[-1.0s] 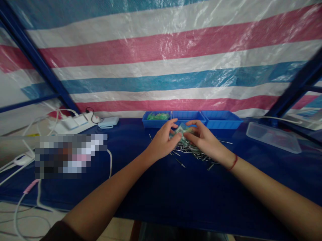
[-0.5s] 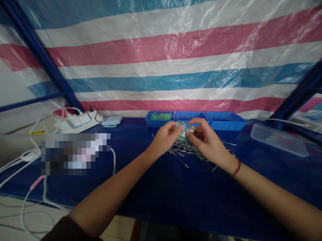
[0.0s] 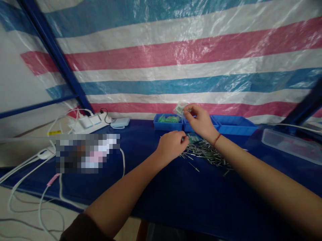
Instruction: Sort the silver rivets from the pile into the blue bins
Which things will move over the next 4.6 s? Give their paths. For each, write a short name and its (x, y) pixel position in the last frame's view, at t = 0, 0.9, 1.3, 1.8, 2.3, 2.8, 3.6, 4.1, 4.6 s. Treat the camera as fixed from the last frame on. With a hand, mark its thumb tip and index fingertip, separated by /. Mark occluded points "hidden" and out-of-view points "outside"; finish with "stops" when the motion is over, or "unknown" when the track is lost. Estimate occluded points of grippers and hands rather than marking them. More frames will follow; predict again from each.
small green plastic bag: (193, 139) (194, 135) (195, 130) (194, 131) (190, 127) (196, 126) (168, 118) hidden hidden
left hand: (187, 138)/(185, 142) (190, 141)/(189, 140) (193, 132)/(194, 136) (184, 120)/(196, 130) (189, 126)/(186, 123) (187, 129)/(184, 125) (186, 134)/(188, 133) (188, 135)/(189, 135) (191, 148)/(183, 136)
right hand: (185, 113)/(183, 112) (196, 135)/(197, 132) (195, 133)/(194, 128) (203, 134)/(197, 134) (201, 130)/(199, 130) (203, 127)/(204, 123) (172, 115)/(171, 115) (195, 138)/(191, 136) (192, 139)/(189, 141)

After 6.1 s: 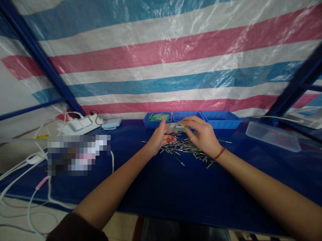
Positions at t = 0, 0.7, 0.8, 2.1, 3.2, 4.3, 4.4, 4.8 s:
pile of silver rivets: (190, 147) (190, 147) (190, 147) (195, 146) (194, 146) (194, 145) (194, 145) (199, 150)
left hand: (166, 117)/(176, 126) (174, 126)/(173, 130) (174, 130)/(171, 128) (183, 147)/(177, 132) (186, 147)/(190, 140) (186, 148)/(188, 139) (186, 148)/(188, 138) (191, 148)/(188, 140)
right hand: (185, 127)/(178, 126) (177, 130)/(183, 137) (180, 126)/(186, 133) (196, 138)/(190, 132) (198, 149)/(195, 142) (199, 149)/(196, 148) (200, 147)/(197, 145) (204, 139)/(202, 140)

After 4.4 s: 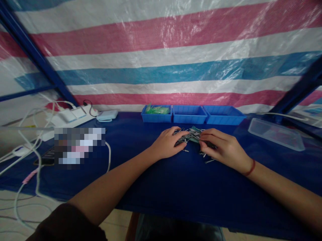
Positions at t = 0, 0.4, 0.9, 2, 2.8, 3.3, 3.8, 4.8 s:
small green plastic bag: (194, 137) (194, 136) (191, 134) (194, 135) (200, 135) (180, 102) (161, 109) hidden
pile of silver rivets: (195, 141) (199, 146) stops
left hand: (185, 144)/(189, 134) (191, 144)/(188, 136) (186, 136)/(182, 138) (194, 138)/(193, 136) (199, 143)/(197, 138) (187, 137)/(184, 129) (187, 145)/(183, 138) (188, 147)/(187, 134)
right hand: (202, 143)/(198, 141) (206, 135)/(204, 136) (203, 136)/(203, 134) (201, 141)/(201, 142) (204, 140)/(204, 136) (184, 104)/(186, 96) (167, 106)/(163, 108) (197, 118)/(196, 122)

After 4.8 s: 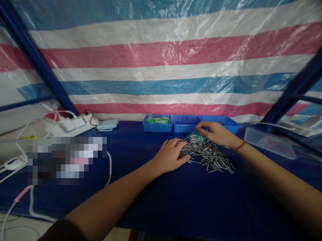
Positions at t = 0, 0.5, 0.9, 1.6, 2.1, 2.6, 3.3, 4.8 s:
small green plastic bag: (196, 136) (191, 143) (201, 144) (193, 140) (197, 131) (162, 112) (158, 120) hidden
pile of silver rivets: (205, 153) (205, 153) (205, 153) (205, 153) (205, 153) (205, 153) (197, 152) (193, 149)
left hand: (190, 157)/(188, 144) (189, 143)/(187, 138) (190, 146)/(193, 148) (193, 144)/(190, 145) (186, 136)/(184, 132) (168, 134)/(170, 129) (185, 165)/(179, 138) (193, 162)/(189, 137)
right hand: (198, 129)/(197, 133) (196, 133)/(195, 139) (198, 133)/(193, 141) (195, 142)/(192, 141) (198, 135)/(201, 140) (165, 112)/(165, 106) (208, 148)/(204, 135) (197, 154)/(193, 145)

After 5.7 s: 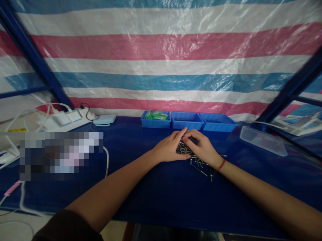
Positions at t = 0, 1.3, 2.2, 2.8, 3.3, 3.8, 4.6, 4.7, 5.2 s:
pile of silver rivets: (187, 149) (190, 145) (198, 145) stops
silver rivet: hidden hidden hidden hidden hidden (194, 138) (195, 139) (195, 140) (194, 114)
left hand: (190, 158)/(188, 128) (188, 152)/(186, 131) (175, 141)/(178, 140) (176, 139)/(174, 141) (178, 132)/(178, 135) (191, 138)/(191, 140) (194, 142)/(195, 141) (194, 143)/(196, 140) (178, 138)/(181, 135)
right hand: (185, 139)/(183, 140) (184, 158)/(183, 134) (194, 140)/(196, 129) (194, 141)/(195, 131) (196, 140)/(196, 132) (198, 142)/(196, 141) (199, 142)/(195, 143) (198, 143)/(193, 143) (198, 114)/(197, 114)

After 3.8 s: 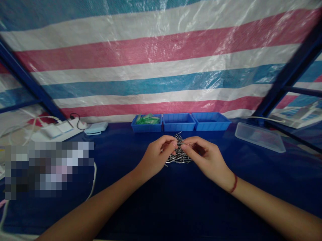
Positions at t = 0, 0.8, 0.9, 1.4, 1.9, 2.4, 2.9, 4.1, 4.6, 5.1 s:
silver rivet: (180, 143) (180, 144) (180, 145) (183, 116) hidden hidden hidden hidden hidden hidden
silver rivet: hidden hidden hidden hidden hidden hidden (173, 144) (179, 147) (180, 144) (179, 144)
left hand: (176, 143)/(178, 145) (179, 148)/(180, 146) (179, 148)/(181, 146) (166, 143)/(169, 140) (165, 148)/(168, 148) (168, 156)/(167, 155) (171, 145)/(170, 145) (181, 152)/(181, 152) (178, 147)/(177, 146) (179, 147)/(176, 144)
right hand: (183, 148)/(182, 146) (183, 148)/(180, 148) (182, 148)/(179, 149) (187, 116)/(186, 116) (188, 138)/(186, 136) (186, 142)/(182, 141) (184, 146)/(181, 145) (182, 150)/(180, 150) (184, 148)/(181, 148) (183, 147)/(177, 148)

